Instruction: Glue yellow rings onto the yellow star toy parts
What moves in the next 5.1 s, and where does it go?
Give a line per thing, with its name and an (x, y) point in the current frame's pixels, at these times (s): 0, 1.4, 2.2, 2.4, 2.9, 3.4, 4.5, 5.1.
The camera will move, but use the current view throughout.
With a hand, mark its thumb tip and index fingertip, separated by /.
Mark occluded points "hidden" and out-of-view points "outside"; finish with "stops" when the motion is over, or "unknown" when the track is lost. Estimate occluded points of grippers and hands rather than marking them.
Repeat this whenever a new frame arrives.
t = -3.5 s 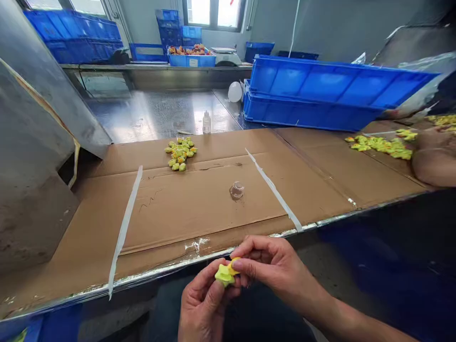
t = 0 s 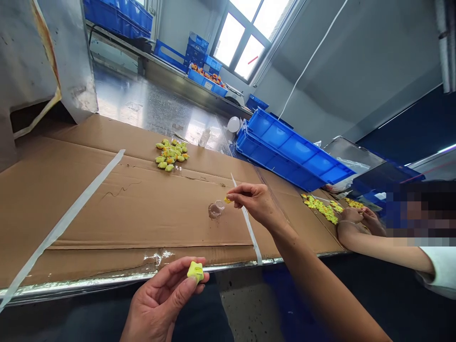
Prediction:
yellow star toy part: (195, 272) (196, 275) (196, 274) (197, 272) (202, 277) (200, 280) (196, 287) (197, 303)
yellow ring: (227, 199) (228, 201) (232, 204) (236, 206) (212, 261) (204, 268) (199, 277) (194, 286)
left hand: (197, 274)/(196, 260) (201, 275)/(198, 263) (201, 274)/(197, 262) (203, 273)/(197, 260) (209, 280)/(200, 262) (208, 281)/(200, 264) (204, 288)/(200, 269) (199, 308)/(196, 274)
right hand: (227, 195)/(228, 196) (229, 197)/(227, 200) (232, 200)/(232, 202) (238, 201)/(237, 203) (213, 255)/(212, 257) (206, 261)/(204, 264) (200, 277)/(195, 275) (210, 265)/(200, 262)

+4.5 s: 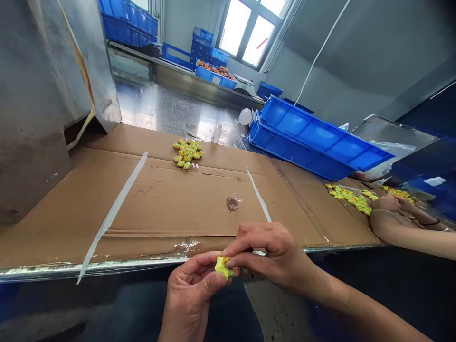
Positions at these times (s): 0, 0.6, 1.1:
yellow star toy part: (224, 269) (226, 281) (216, 270)
left hand: (231, 270)/(225, 254) (228, 285)/(222, 258) (225, 278)/(210, 260)
right hand: (226, 260)/(222, 258) (235, 249)/(225, 247) (257, 246)/(249, 235)

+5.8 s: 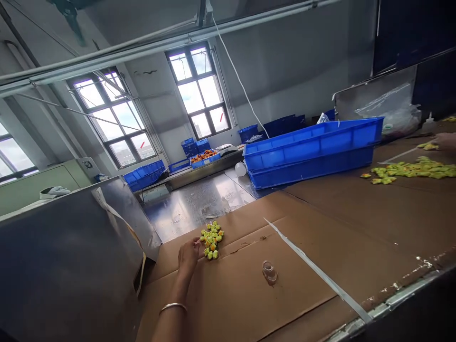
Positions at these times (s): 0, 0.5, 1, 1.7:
yellow star toy part: (202, 239) (194, 253) (216, 289) outside
left hand: (204, 240)/(202, 238) (199, 253)/(196, 252) unknown

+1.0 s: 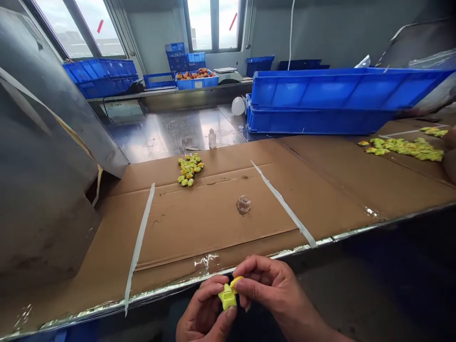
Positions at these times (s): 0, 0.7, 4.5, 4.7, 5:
yellow star toy part: (186, 211) (238, 297) (229, 280) stops
yellow ring: (236, 283) (244, 290) (247, 197) stops
right hand: (233, 280)/(233, 278) (240, 283)/(242, 287) (248, 192)/(247, 197) stops

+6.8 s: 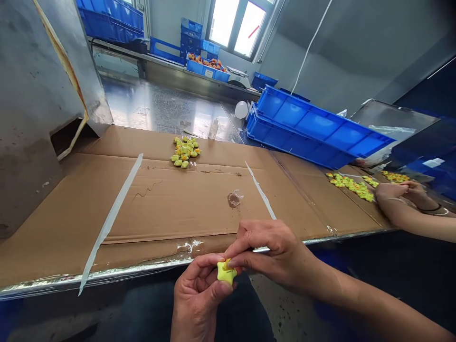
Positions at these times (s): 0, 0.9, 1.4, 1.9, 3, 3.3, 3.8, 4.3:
yellow star toy part: (226, 273) (222, 278) (224, 284) hidden (216, 290) (210, 280) (216, 296) (212, 300)
yellow ring: (227, 264) (228, 269) (226, 270) hidden (222, 276) (204, 268) (217, 280) (215, 285)
left hand: (235, 279)/(222, 259) (233, 286)/(224, 265) (225, 286)/(224, 267) unknown
right hand: (225, 260)/(224, 262) (228, 272)/(220, 262) (242, 243)/(229, 248) (251, 248)/(232, 243) (252, 302)/(234, 292) (258, 274)/(243, 269) (255, 277)/(239, 278) (254, 299)/(234, 290)

